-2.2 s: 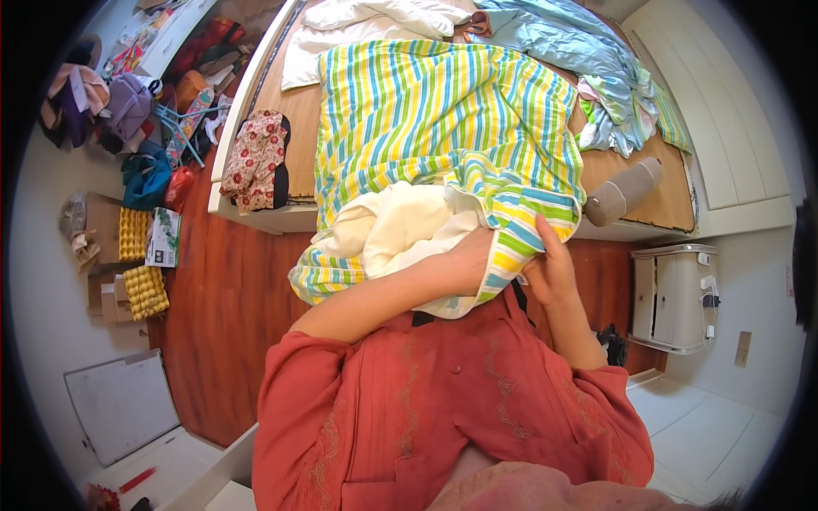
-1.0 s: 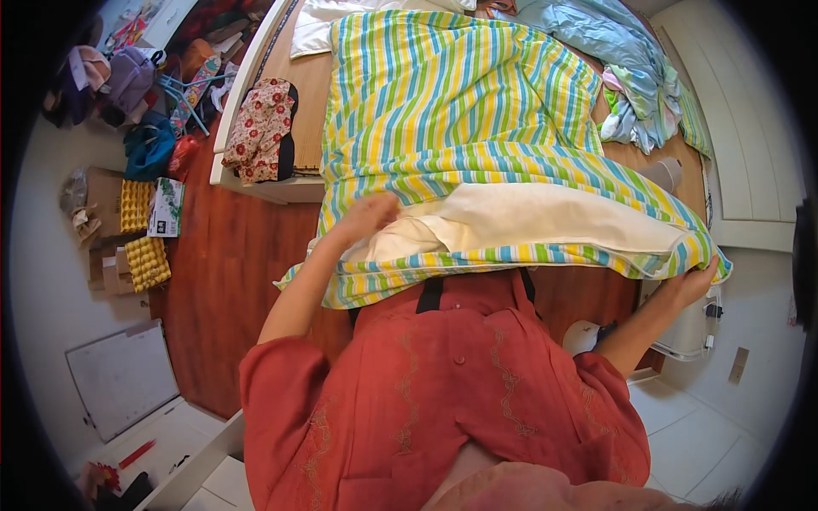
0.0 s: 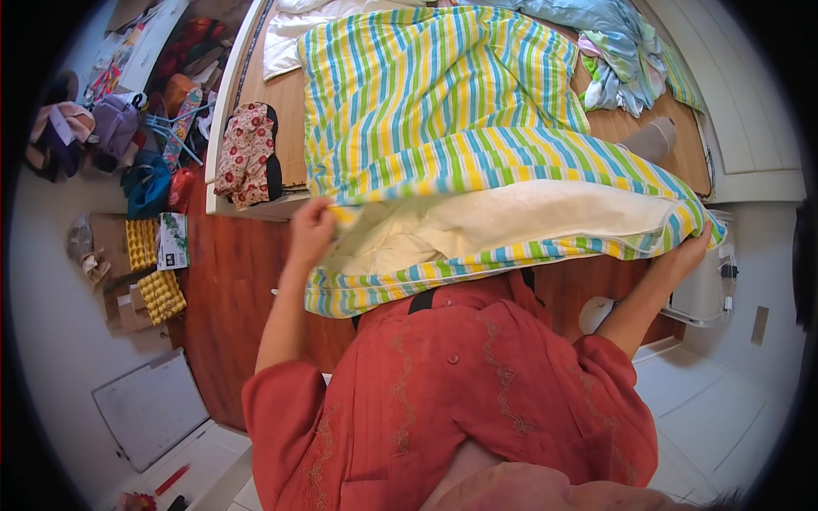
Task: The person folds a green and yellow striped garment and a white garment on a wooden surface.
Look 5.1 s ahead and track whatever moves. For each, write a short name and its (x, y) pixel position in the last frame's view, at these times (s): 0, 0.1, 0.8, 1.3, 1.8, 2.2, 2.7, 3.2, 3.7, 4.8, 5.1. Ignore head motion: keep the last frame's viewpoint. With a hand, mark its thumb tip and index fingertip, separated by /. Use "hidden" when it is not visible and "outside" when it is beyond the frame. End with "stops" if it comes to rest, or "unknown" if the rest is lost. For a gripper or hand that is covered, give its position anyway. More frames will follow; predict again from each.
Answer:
green and yellow striped duvet cover: (441, 128) (441, 140) (447, 147) (443, 146) (445, 151) (410, 53) (426, 119) (408, 152) (391, 155) (393, 153) (377, 146)
cream white duvet insert: (498, 220) (485, 241) (483, 235) (485, 234) (400, 249) (376, 233) (340, 211) (381, 246) (373, 255) (329, 276) (333, 227)
left hand: (329, 217)/(333, 212) (314, 232)/(320, 228) (424, 241)/(427, 208) (372, 234)/(374, 235) (348, 282)/(349, 264) (100, 85)/(90, 79) (276, 240)/(270, 233) (319, 277)/(316, 264) (316, 281)/(313, 262) (267, 270)/(274, 250) (249, 286)/(268, 252)
right hand: (708, 222)/(696, 206) (702, 218)/(689, 204) (698, 211)/(687, 200) (698, 214)/(687, 199) (630, 214)/(622, 211) (733, 122)/(729, 102) (644, 184)/(641, 179) (632, 201)/(630, 200) (461, 198)/(460, 169) (368, 270)/(365, 248) (357, 192)/(355, 185)

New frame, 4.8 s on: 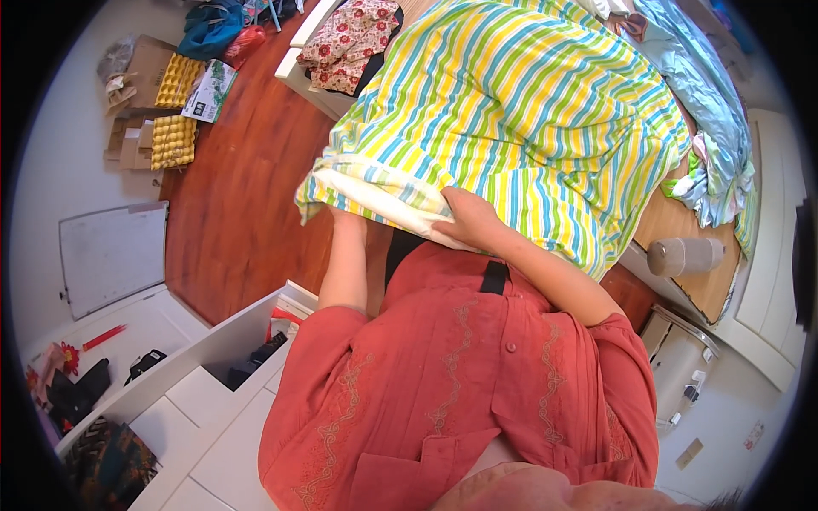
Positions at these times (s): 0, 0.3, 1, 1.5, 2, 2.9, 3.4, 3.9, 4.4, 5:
green and yellow striped duvet cover: (524, 128) (520, 113) (512, 99) (517, 118) (514, 130) (509, 123) (496, 116) (497, 119) (468, 117) (506, 132)
cream white duvet insert: (390, 204) (419, 157) (437, 192) (417, 179) (410, 200) (430, 205) (408, 181) (448, 197) (388, 209) (484, 210)
left hand: (324, 164)/(339, 147) (296, 172)/(333, 146) (362, 183)/(361, 163) (373, 183)/(367, 164) (363, 212)/(364, 193) (334, 195)/(365, 182) (308, 181)/(321, 169) (339, 166)/(351, 164) (297, 160)/(297, 145) (338, 164)/(338, 151)
right hand: (439, 221)/(445, 197) (476, 142)/(478, 134) (501, 112)/(502, 113) (469, 197)/(469, 176) (446, 240)/(441, 228) (424, 272)/(425, 274) (382, 207)/(371, 186) (388, 214)/(397, 220) (380, 188)/(383, 184) (379, 200)/(387, 202)

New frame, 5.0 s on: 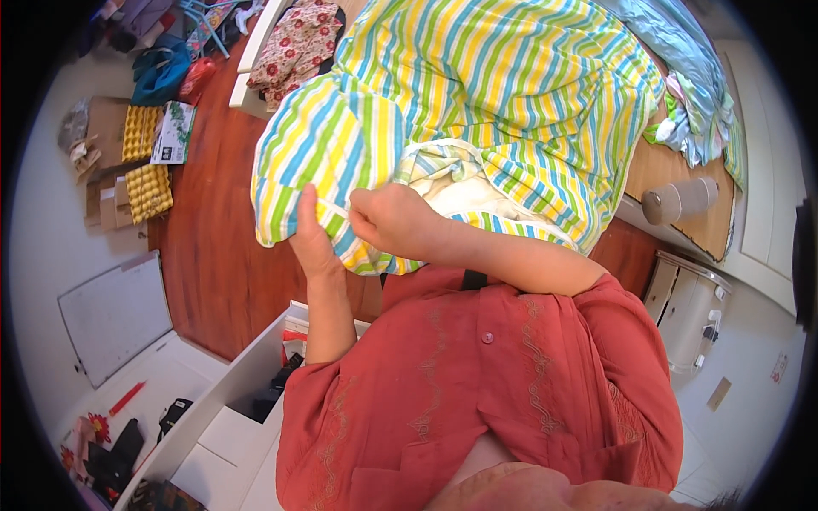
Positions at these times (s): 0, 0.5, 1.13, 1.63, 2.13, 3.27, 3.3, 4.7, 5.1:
green and yellow striped duvet cover: (473, 115) (474, 120) (539, 128) (525, 122) (559, 124) (558, 131) (559, 131) (524, 125) (529, 127)
cream white duvet insert: (467, 201) hidden hidden (566, 226) (632, 231) (619, 246) (622, 247) (567, 211) hidden
left hand: (307, 187)/(305, 172) (218, 181)/(233, 163) (487, 225)/(507, 194) (478, 221)/(496, 203) (597, 233)/(610, 213) (584, 267)/(589, 251) (589, 271)/(596, 253) (515, 219)/(517, 204) (520, 217)/(519, 211)
right hand: (356, 214)/(365, 214) (560, 180)/(563, 193) (595, 258)/(584, 274) (606, 231)/(607, 225) (672, 233)/(674, 218) (664, 253)/(657, 241) (665, 253)/(657, 242) (612, 238)/(611, 238) (527, 218)/(533, 219)

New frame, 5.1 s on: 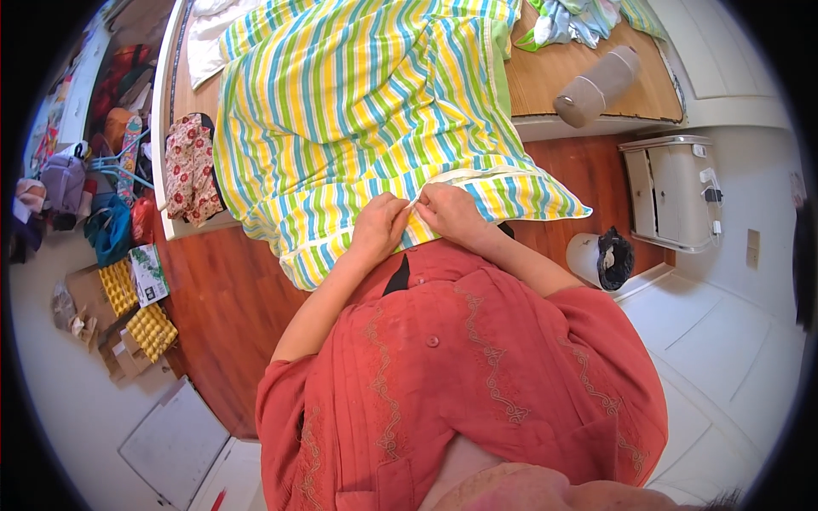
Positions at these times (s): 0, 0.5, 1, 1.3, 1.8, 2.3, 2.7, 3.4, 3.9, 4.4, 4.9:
green and yellow striped duvet cover: (371, 128) (371, 132) (372, 129) (371, 125) (417, 113) (370, 125) (363, 129) (338, 112) (352, 119) (369, 115) (359, 117)
left hand: (409, 211)/(407, 206) (407, 215)/(406, 211) (405, 215)/(401, 194) (406, 232)/(397, 216) (404, 284)/(398, 234) (362, 283)/(363, 267) (367, 295)/(360, 252) (237, 283)/(221, 269) (325, 288)/(327, 271) (252, 200)/(230, 204) (271, 209)/(273, 213)
right hand: (420, 207)/(428, 204) (465, 198)/(472, 197) (535, 216)/(535, 240) (551, 187)/(531, 180) (691, 154)/(680, 135) (648, 115)/(633, 99) (650, 114)/(632, 97) (675, 117)/(660, 98) (576, 95)/(555, 90) (508, 95)/(523, 81) (493, 103)/(497, 98)

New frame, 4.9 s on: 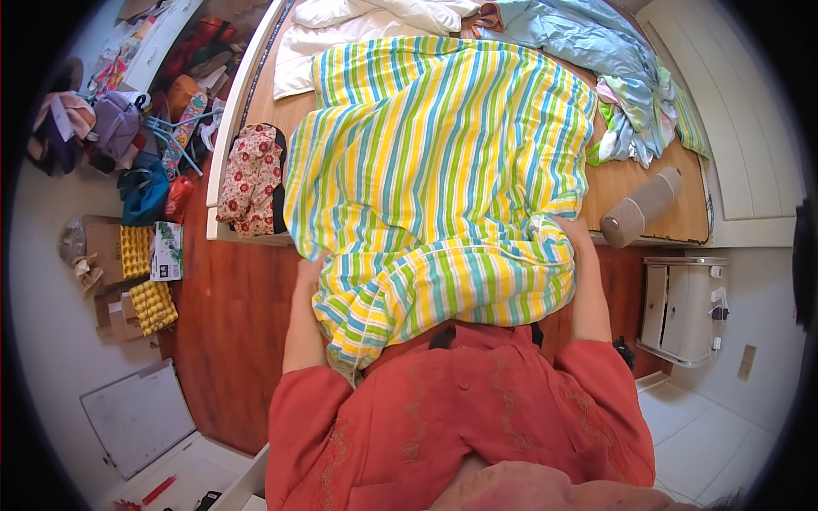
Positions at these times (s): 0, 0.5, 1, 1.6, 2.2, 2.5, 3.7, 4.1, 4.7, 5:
green and yellow striped duvet cover: (435, 192) (437, 205) (444, 209) (435, 208) (441, 202) (429, 249) (450, 139) (455, 138) (451, 164) (450, 169)
left hand: (325, 247)/(323, 250) (309, 324)/(301, 309) (381, 208)/(368, 206) (322, 178)/(289, 177) (326, 185)/(325, 184) (349, 251)/(350, 245) (326, 266)/(347, 269) (328, 248)/(331, 244) (262, 294)/(261, 294) (255, 281)/(260, 273)
right hand: (555, 214)/(557, 208) (627, 229)/(630, 211) (563, 242)/(567, 233) (545, 186)/(572, 175) (523, 211)/(525, 185) (512, 329)/(488, 302) (612, 244)/(606, 242) (582, 227)/(579, 229) (680, 261)/(673, 259) (660, 245)/(648, 239)

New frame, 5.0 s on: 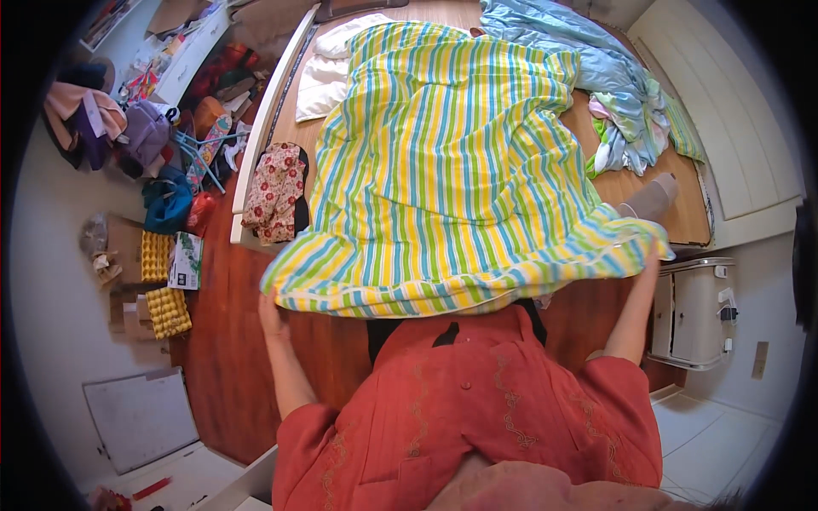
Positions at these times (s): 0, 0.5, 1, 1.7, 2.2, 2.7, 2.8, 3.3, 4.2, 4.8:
green and yellow striped duvet cover: (447, 179) (446, 183) (440, 184) (399, 177) (464, 188) (436, 201) (447, 195) (451, 192) (439, 194) (438, 183)
left hand: (274, 284)/(278, 277) (347, 301)/(354, 297) (260, 276)/(251, 260) (341, 268)/(331, 251) (297, 278)/(283, 269) (267, 285)/(261, 263) (253, 284)/(244, 266) (207, 298)/(190, 289) (309, 301)/(275, 277) (358, 318)/(350, 294)
right hand: (651, 237)/(640, 235) (593, 275)/(591, 270) (616, 301)/(615, 300) (404, 298)/(400, 297) (660, 275)/(658, 277) (675, 225)/(668, 219) (670, 227)/(665, 222) (576, 239)/(591, 219) (524, 319)/(515, 300) (536, 285)/(528, 278)

